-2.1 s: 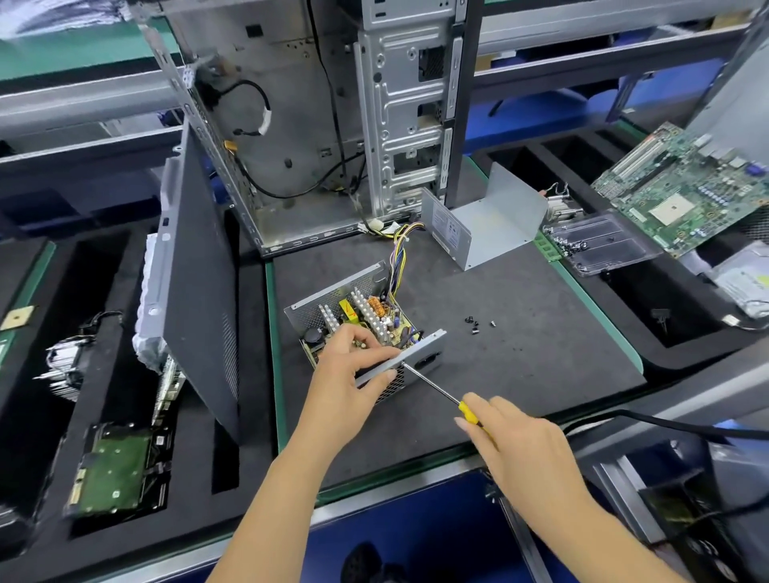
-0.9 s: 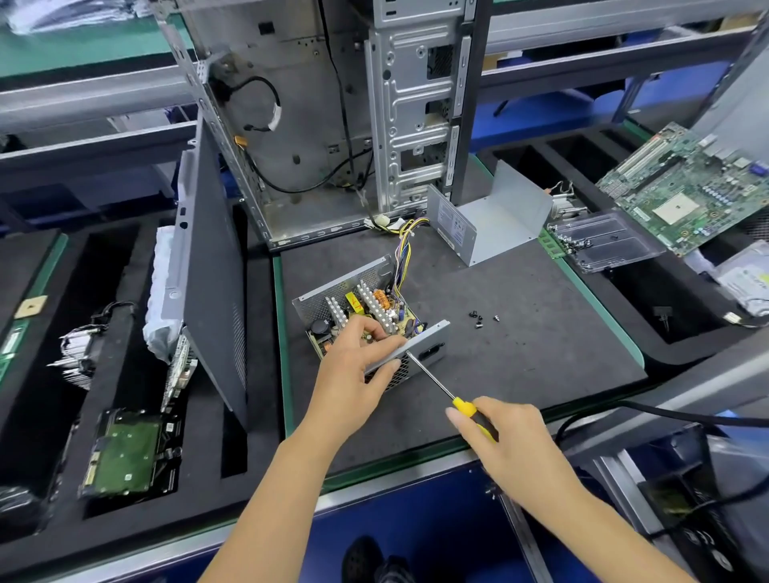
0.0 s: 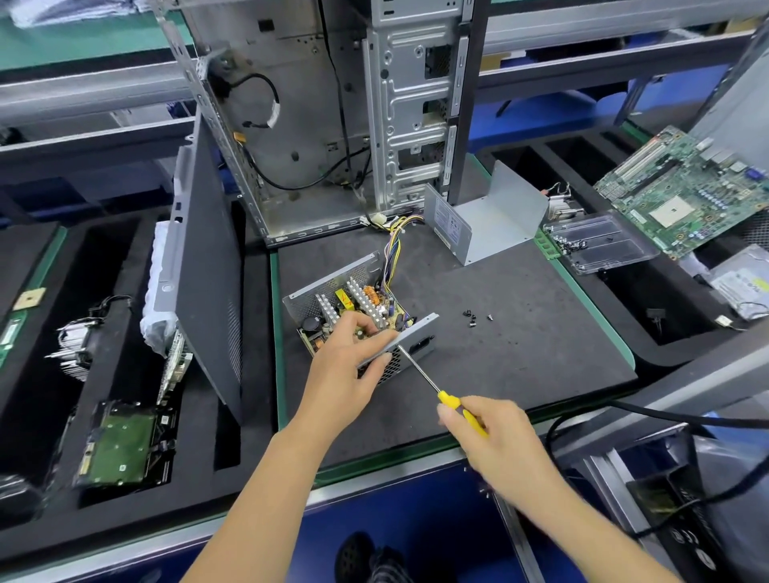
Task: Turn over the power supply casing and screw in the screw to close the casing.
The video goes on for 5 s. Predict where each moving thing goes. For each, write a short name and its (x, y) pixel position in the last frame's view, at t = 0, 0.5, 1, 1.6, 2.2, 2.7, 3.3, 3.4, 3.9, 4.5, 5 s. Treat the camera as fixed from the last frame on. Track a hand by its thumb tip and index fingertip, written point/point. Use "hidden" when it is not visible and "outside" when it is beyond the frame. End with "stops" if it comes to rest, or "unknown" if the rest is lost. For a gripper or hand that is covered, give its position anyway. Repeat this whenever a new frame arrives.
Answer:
grey metal power supply unit: (356, 317) (356, 318) (364, 311) (342, 298) (351, 291) (346, 283) (354, 285) (354, 286) (343, 285) stops
yellow and black screwdriver: (448, 399) (454, 396) (508, 291) (471, 316) (478, 300) (472, 219) (313, 294) (311, 296) (311, 298) (323, 310) (344, 235)
left hand: (385, 354)/(397, 332) (387, 352)/(397, 330) (346, 270)/(364, 261) (298, 274)/(299, 259) (295, 279)/(296, 272) (295, 278)/(260, 318) (296, 286)/(304, 322) (296, 287)/(309, 312) (294, 301)/(311, 306) (307, 305)/(313, 321) (302, 302)/(310, 313)
right hand: (436, 411)/(451, 442) (465, 381)/(448, 425) (493, 302)/(500, 312) (461, 330)/(475, 332) (471, 315)/(480, 319) (450, 236)/(448, 236) (303, 305)/(300, 295) (303, 304)/(299, 295) (304, 308)/(299, 299) (317, 326)/(298, 287) (331, 249)/(352, 236)

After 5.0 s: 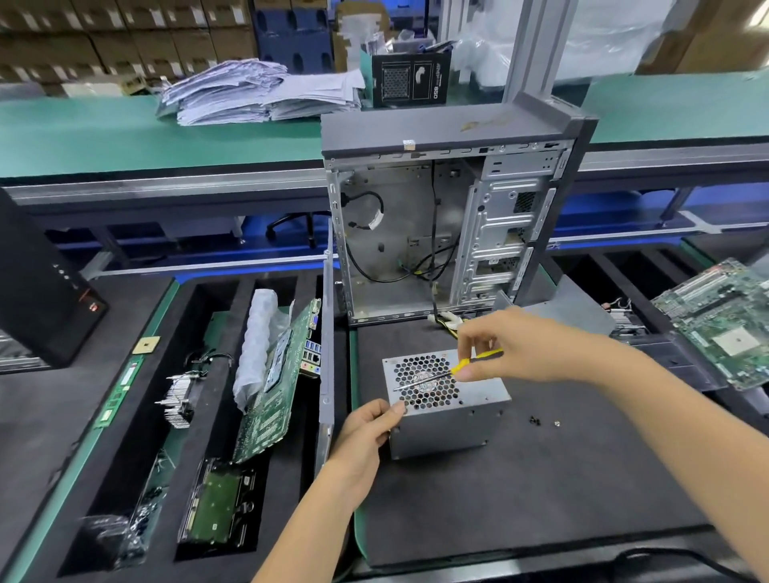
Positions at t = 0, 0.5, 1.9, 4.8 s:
yellow and black screwdriver: (461, 365) (454, 366) (439, 362) hidden
small screw: (398, 391) (406, 408) (402, 408) hidden
left hand: (407, 407)/(404, 411) (406, 406)/(386, 421) (403, 406)/(399, 410) (394, 396)/(404, 413)
right hand: (451, 377)/(467, 365) (443, 381)/(468, 360) (434, 367)/(428, 349) unknown

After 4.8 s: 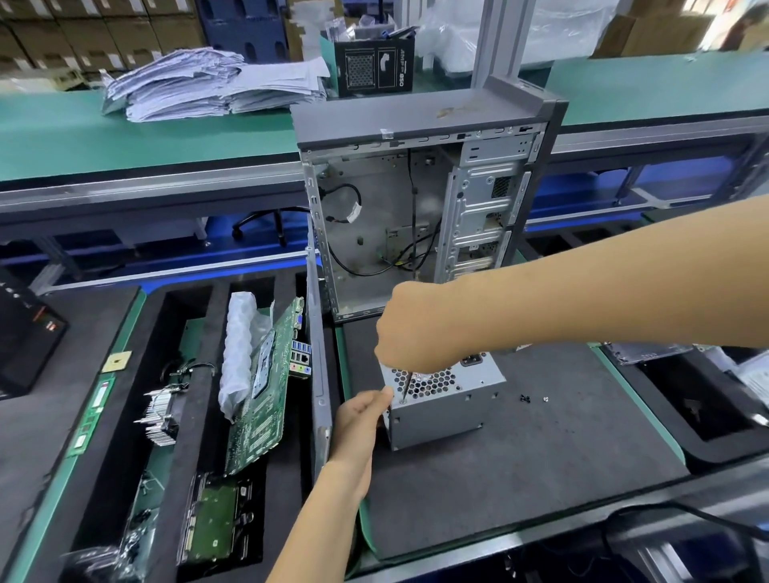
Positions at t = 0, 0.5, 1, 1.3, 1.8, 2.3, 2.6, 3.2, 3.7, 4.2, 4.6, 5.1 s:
grey metal power supply unit: (440, 394) (439, 393) (439, 394) (439, 389) (453, 383) (455, 380) (454, 381) (462, 382) stops
yellow and black screwdriver: hidden hidden (434, 357) (480, 305) (529, 385) (520, 384) (520, 329) (485, 320) (523, 311) (524, 311) (517, 308) (525, 315)
small screw: hidden hidden hidden hidden hidden hidden hidden (467, 335) (448, 325) (448, 329) (443, 328) (450, 331)
left hand: (391, 390)/(402, 405) (389, 391)/(391, 411) (387, 391)/(394, 407) (394, 371)/(374, 354) (440, 350)/(443, 336) (442, 348)/(447, 341) (487, 344)/(495, 352) (467, 335)/(482, 348) (442, 338)/(449, 330) (442, 336)/(452, 328) (439, 332)/(447, 328) (441, 330)/(453, 325)

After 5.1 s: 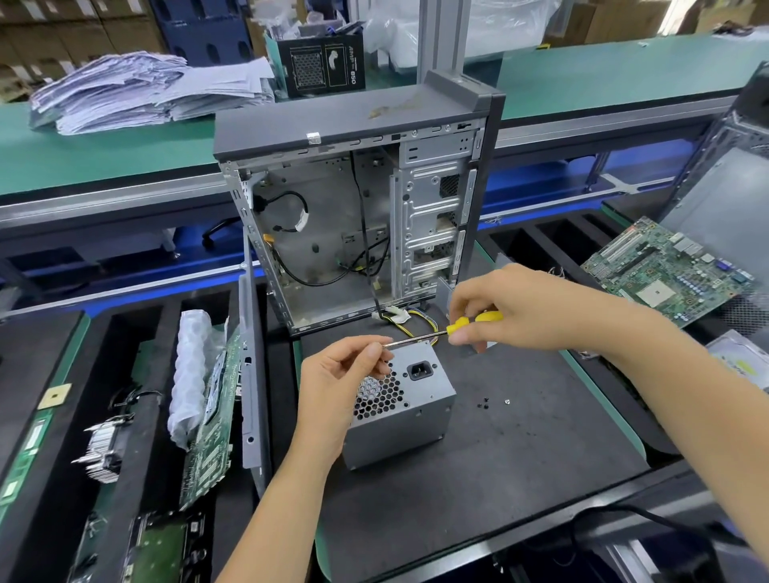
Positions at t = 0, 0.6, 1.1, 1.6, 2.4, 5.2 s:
yellow and black screwdriver: (458, 327) (447, 354) (440, 358) (424, 359) (406, 356) hidden
small screw: (384, 347) (405, 397) (405, 400) (404, 404) (404, 398) hidden
left hand: (378, 346)/(391, 340) (405, 400)/(410, 390) (406, 398)/(410, 395) (403, 398)/(408, 398) (409, 402)/(402, 402) (410, 398)/(407, 404)
right hand: (444, 337)/(453, 332) (438, 366)/(433, 345) (434, 368)/(427, 350) (423, 347)/(408, 346) (437, 307)/(412, 331) unknown

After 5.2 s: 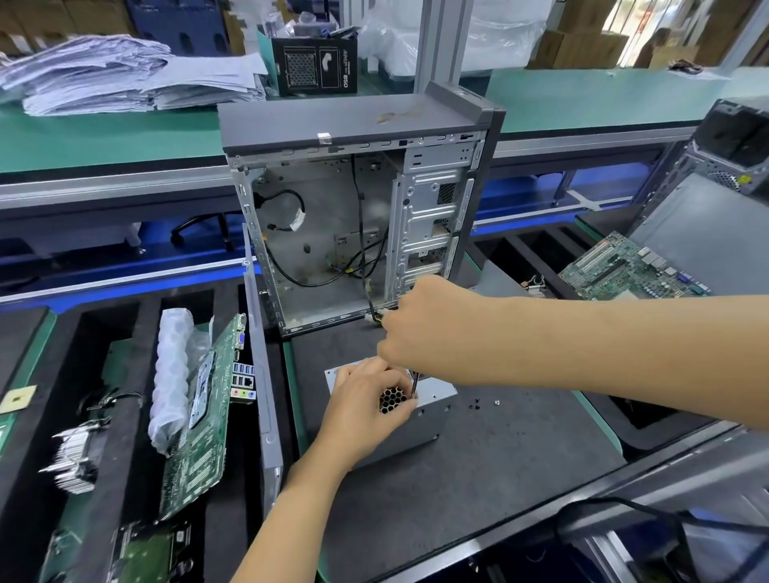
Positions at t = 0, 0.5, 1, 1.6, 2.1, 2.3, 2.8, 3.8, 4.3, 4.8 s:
yellow and black screwdriver: hidden (422, 367) (419, 369) (428, 358) (426, 358) (419, 363) (417, 367) (444, 357) (416, 382) (419, 380)

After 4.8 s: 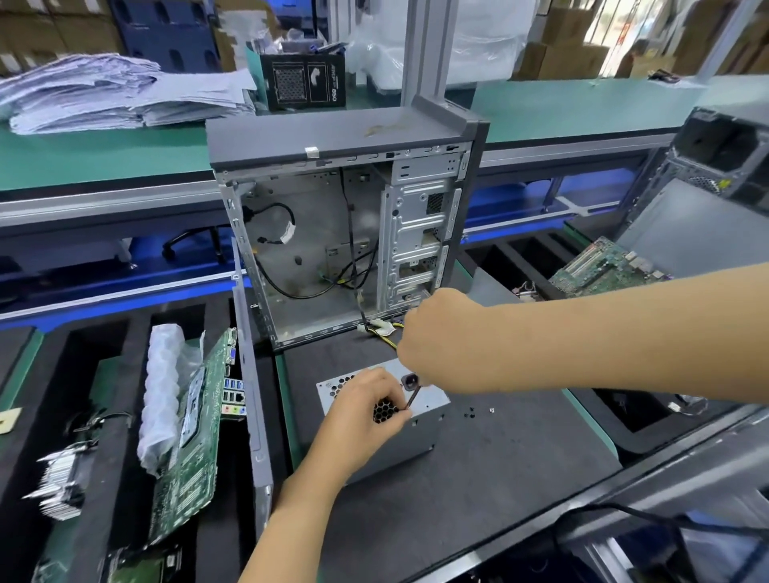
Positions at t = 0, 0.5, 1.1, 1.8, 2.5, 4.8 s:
yellow and black screwdriver: (411, 390) (413, 388) (425, 363) (422, 366) (416, 368) (408, 372)
left hand: (405, 410)/(402, 414) (410, 414)/(409, 415) (412, 411)/(410, 409) (406, 414)/(403, 415) (402, 416)/(408, 415) (411, 395)/(405, 404)

